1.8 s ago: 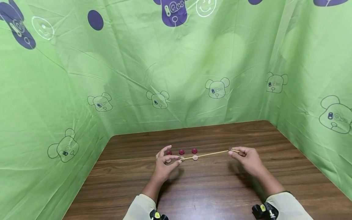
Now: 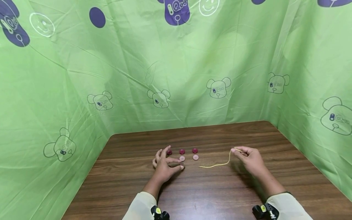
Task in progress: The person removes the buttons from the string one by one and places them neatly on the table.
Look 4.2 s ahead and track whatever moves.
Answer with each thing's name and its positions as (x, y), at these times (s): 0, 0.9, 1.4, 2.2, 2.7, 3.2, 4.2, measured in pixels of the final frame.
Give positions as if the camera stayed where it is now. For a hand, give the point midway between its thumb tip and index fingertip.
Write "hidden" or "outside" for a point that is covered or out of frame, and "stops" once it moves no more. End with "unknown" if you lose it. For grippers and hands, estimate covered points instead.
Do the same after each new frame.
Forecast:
yellow string: (223, 164) (223, 164) (223, 164) (221, 165) (219, 165) (218, 166) (218, 169)
gray-brown button: (232, 151) (230, 151) (230, 151) (224, 154) (220, 155) (218, 157) (213, 161)
left hand: (181, 167) (181, 168) (181, 168) (180, 162) (190, 162) (200, 162) (210, 162)
right hand: (232, 151) (230, 153) (230, 153) (224, 157) (221, 158) (218, 160) (215, 164)

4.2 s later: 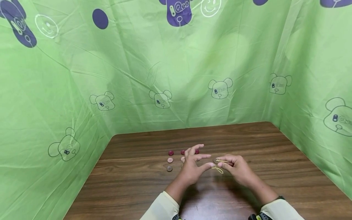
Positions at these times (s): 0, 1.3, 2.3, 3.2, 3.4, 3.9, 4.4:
yellow string: (220, 170) (218, 172) (217, 159) (218, 156) (221, 154) (226, 151) (244, 156)
gray-brown button: (215, 161) (213, 163) (208, 161) (201, 160) stops
left hand: (212, 162) (214, 166) (209, 164) (202, 161) stops
right hand: (217, 165) (215, 166) (226, 159) (237, 153) (239, 152) (250, 145) (250, 145)

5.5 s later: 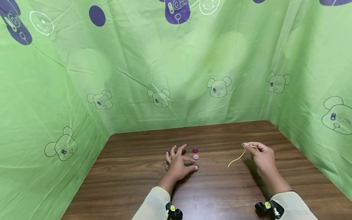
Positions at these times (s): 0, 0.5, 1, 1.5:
right hand: (246, 144) (245, 145) (244, 148) (244, 158)

